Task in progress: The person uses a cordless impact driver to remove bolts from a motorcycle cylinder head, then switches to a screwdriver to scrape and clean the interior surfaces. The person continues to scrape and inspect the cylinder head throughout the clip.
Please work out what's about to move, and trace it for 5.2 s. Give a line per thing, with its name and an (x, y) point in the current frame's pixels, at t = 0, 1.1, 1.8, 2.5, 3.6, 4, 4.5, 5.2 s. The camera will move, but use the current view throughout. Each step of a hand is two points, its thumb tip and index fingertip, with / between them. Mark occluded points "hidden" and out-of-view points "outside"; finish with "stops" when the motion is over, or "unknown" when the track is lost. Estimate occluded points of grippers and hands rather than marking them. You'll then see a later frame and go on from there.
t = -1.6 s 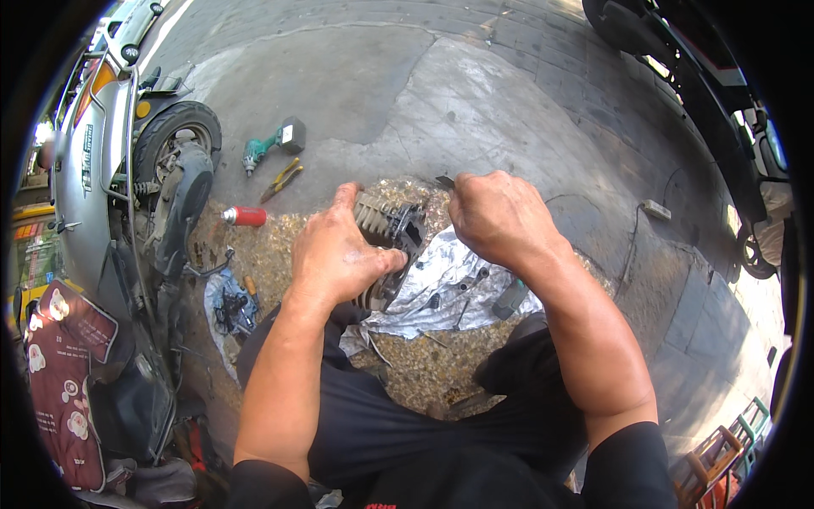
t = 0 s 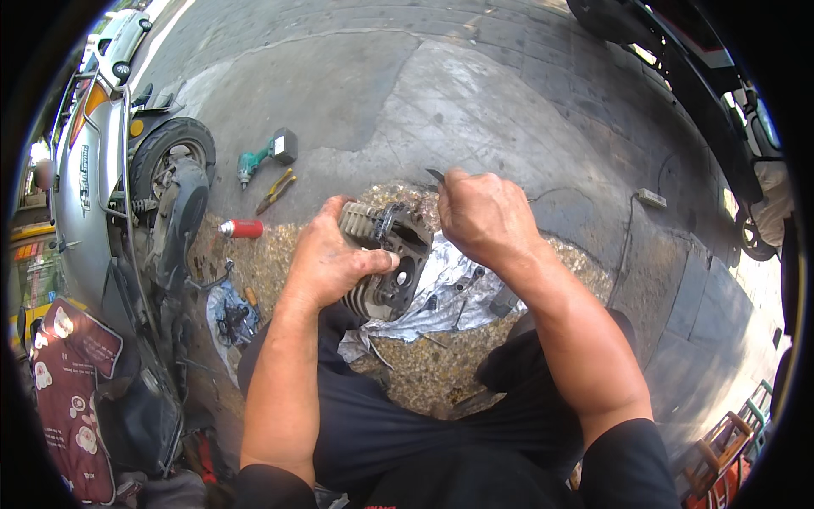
finned metal cylinder head: (387, 255) (389, 284) (393, 301) (388, 278) (386, 261) (386, 256) (390, 269) (390, 259)
black and red utility knife: (438, 177) (407, 247) (412, 236) (415, 238) (415, 242) (426, 223) (418, 220) (457, 187)
left hand: (394, 259)/(360, 210) (399, 272)/(364, 232) (399, 291)/(383, 257) (397, 277)/(354, 219) (393, 280)/(354, 211) (391, 275)/(352, 209) (397, 275)/(374, 213) (374, 261)/(361, 205)
right hand: (447, 196)/(457, 198) (430, 262)/(432, 256) (438, 246)/(442, 243) (432, 252)/(438, 252) (436, 250)/(443, 255) (442, 235)/(450, 239) (433, 235)/(444, 237) (474, 202)/(481, 211)

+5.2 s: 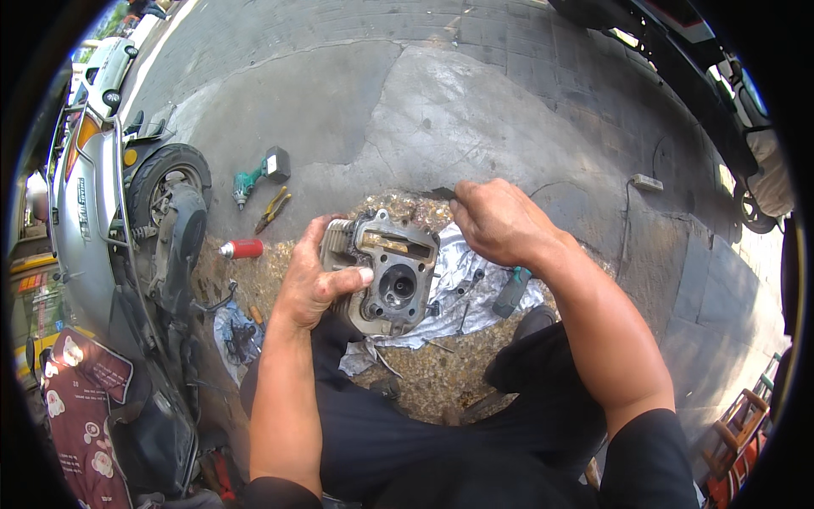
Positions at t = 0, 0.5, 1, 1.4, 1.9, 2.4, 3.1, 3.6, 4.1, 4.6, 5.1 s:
finned metal cylinder head: (384, 271) (359, 246) (348, 244) (336, 236) (332, 231) (332, 233) (324, 236) (324, 235) (317, 231) stops
black and red utility knife: (445, 193) (430, 225) (410, 258) (396, 267) (398, 253) (401, 249) (444, 317) (446, 314) (439, 310) (389, 250) (388, 250)
left hand: (368, 275)/(352, 219) (326, 253)/(313, 201) (354, 258)/(296, 196) (351, 256)/(283, 189) (346, 254)/(273, 191) (347, 261)/(264, 191) (335, 263)/(258, 195) (334, 266)/(253, 195) (330, 266)/(247, 196) (340, 261)/(255, 195) (333, 267)/(245, 198)
right hand: (464, 207)/(472, 215) (443, 237)/(452, 241) (423, 270)/(434, 271) (408, 279)/(425, 278) (406, 268)/(423, 270) (404, 265)/(420, 272) (387, 281)/(408, 308) (389, 274)/(406, 296) (385, 275)/(406, 295) (395, 267)/(416, 269) (390, 269)/(410, 269)

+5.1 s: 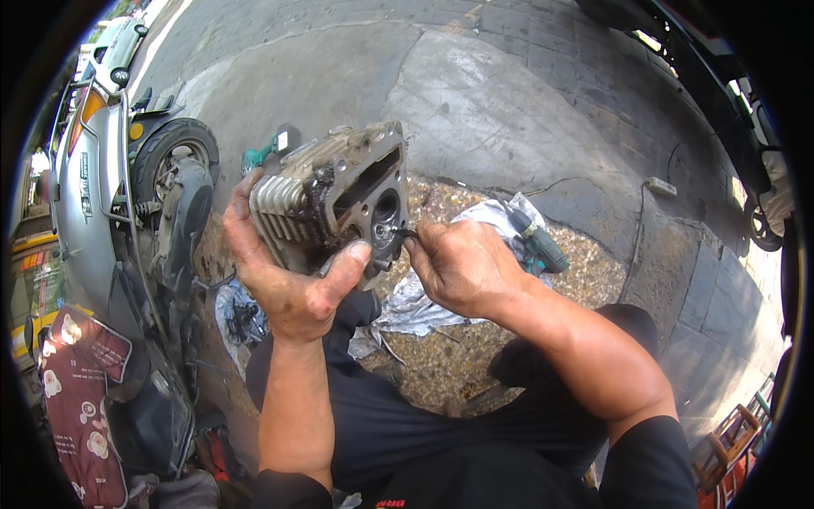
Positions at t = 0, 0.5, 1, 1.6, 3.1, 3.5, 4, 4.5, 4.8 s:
finned metal cylinder head: (337, 204) (338, 201) (336, 202) (334, 201) (339, 212) (340, 216) (353, 220) (366, 219) (367, 228)
black and red utility knife: (407, 233) (407, 231) (396, 253) (405, 236) (408, 227) (402, 237) (415, 221) (403, 227) (402, 244)
left hand: (351, 247)/(257, 169) (354, 247)/(256, 170) (347, 257)/(249, 173) (345, 251)/(251, 171) (359, 244)/(266, 175) (364, 244)/(270, 172) (333, 228)/(304, 179) (353, 235)/(316, 174) (350, 236)/(320, 181)
right hand: (409, 253)/(428, 255) (411, 244)/(432, 246) (396, 266)/(417, 269) (414, 249)/(436, 250) (418, 239)/(437, 237) (420, 249)/(437, 246) (423, 233)/(443, 232) (414, 242)/(434, 238) (421, 262)/(436, 255)

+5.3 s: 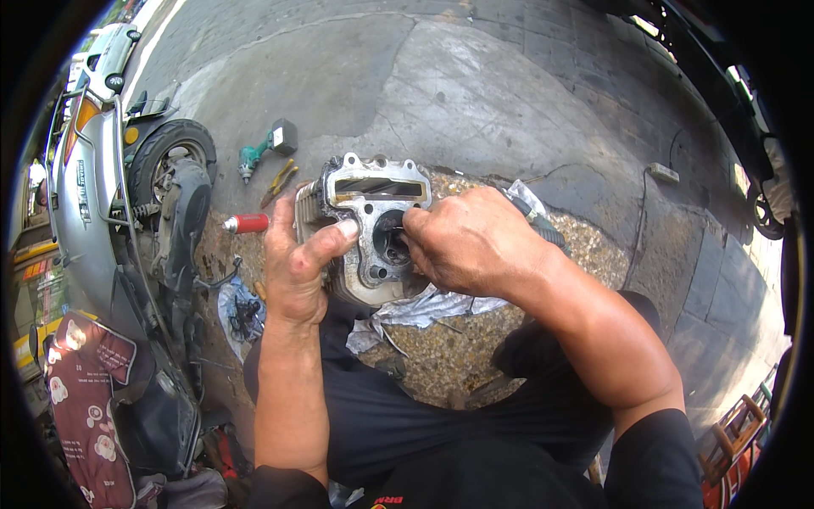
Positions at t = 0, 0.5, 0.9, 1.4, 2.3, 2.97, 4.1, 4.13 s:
finned metal cylinder head: (366, 227) (370, 228) (370, 231) (368, 229) (370, 228) (372, 231) (325, 219) (324, 220)
black and red utility knife: (397, 229) (403, 231) (403, 238) (404, 235) (402, 238) (407, 233) (489, 191) (489, 191)
left hand: (344, 226)/(328, 182) (347, 227)/(331, 184) (347, 229)/(331, 186) (350, 227)/(332, 187) (351, 226)/(334, 187) (352, 225)/(336, 186) (308, 227)/(274, 181) (306, 232)/(273, 183)
right hand: (415, 247)/(434, 240) (422, 244)/(439, 239) (421, 249)/(440, 245) (423, 245)/(439, 241) (420, 250)/(440, 248) (417, 245)/(437, 240) (499, 207)/(494, 186) (499, 213)/(491, 190)

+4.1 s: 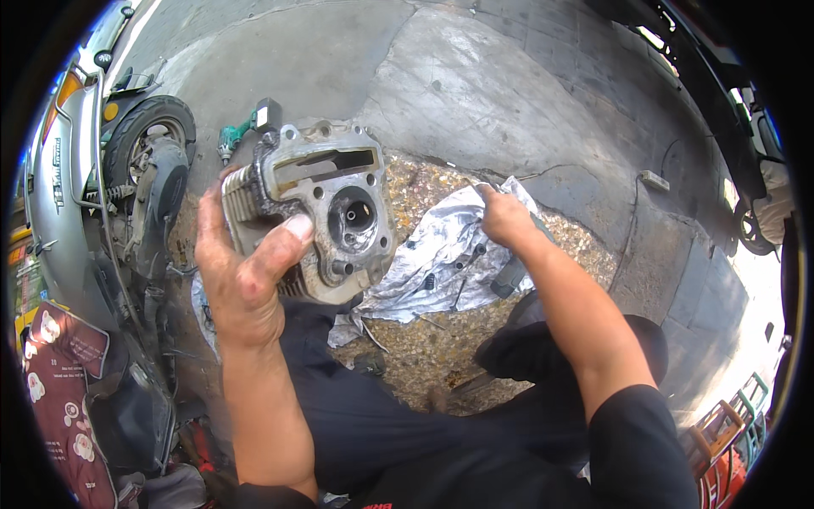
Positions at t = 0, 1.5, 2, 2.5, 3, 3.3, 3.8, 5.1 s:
finned metal cylinder head: (315, 209) (308, 213) (327, 238) (339, 237) (340, 238) (343, 237) (340, 230) (347, 231)
black and red utility knife: (483, 186) (507, 207) (399, 277) (434, 240) (397, 266) (423, 235) (386, 250) (415, 225)
left hand: (296, 222)/(257, 163) (289, 233)/(256, 164) (323, 254)/(271, 165) (325, 234)/(302, 177) (336, 238)/(301, 171) (325, 227)/(306, 180) (333, 219)/(309, 167) (321, 217)/(314, 175)
right hand: (492, 209)/(484, 184) (503, 221)/(474, 165) (407, 297)/(371, 269) (429, 259)/(395, 236) (415, 277)/(386, 253) (419, 262)/(408, 243) (413, 266)/(386, 240) (427, 242)/(386, 227)

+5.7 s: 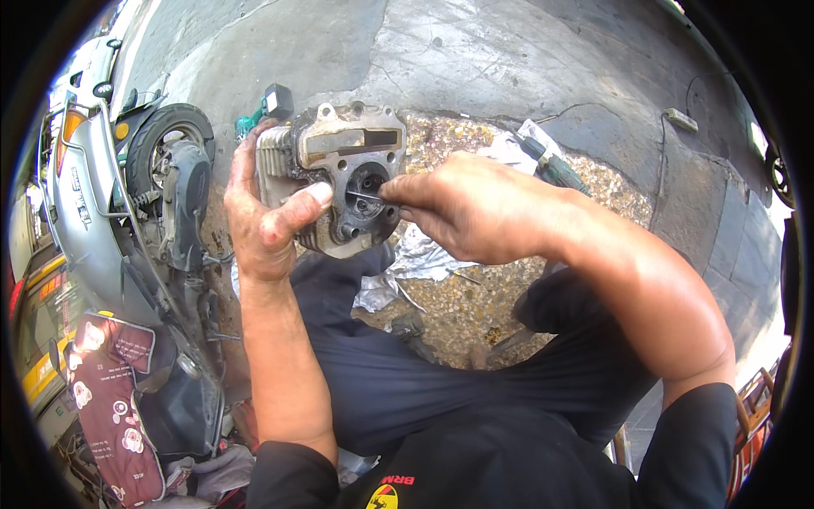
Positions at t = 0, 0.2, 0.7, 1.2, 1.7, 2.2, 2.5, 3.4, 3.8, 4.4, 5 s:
finned metal cylinder head: (333, 178) (332, 174) (346, 182) (358, 189) (370, 182) (351, 134) (348, 142) (336, 158) (341, 174) (341, 178) (340, 184)
black and red utility knife: (385, 202) (452, 248) (435, 231) (419, 169) (466, 134) (465, 160) (457, 172) (409, 170) (409, 167) (411, 165) (408, 198)
left hand: (320, 189)/(283, 121) (315, 202)/(266, 115) (329, 209)/(282, 122) (316, 181)/(315, 142) (325, 170)/(324, 134) (324, 174)/(302, 107) (362, 171)/(296, 117) (338, 168)/(304, 131) (330, 175)/(308, 142) (334, 178)/(310, 142) (331, 185)/(312, 146)
right hand: (400, 211)/(380, 195) (405, 200)/(376, 233) (421, 229)/(412, 230) (421, 186)/(411, 170) (432, 130)/(437, 123) (429, 109)/(423, 126) (424, 123)/(419, 137) (426, 178)/(443, 170) (428, 180)/(445, 171) (430, 172)/(442, 163) (433, 199)/(447, 191)

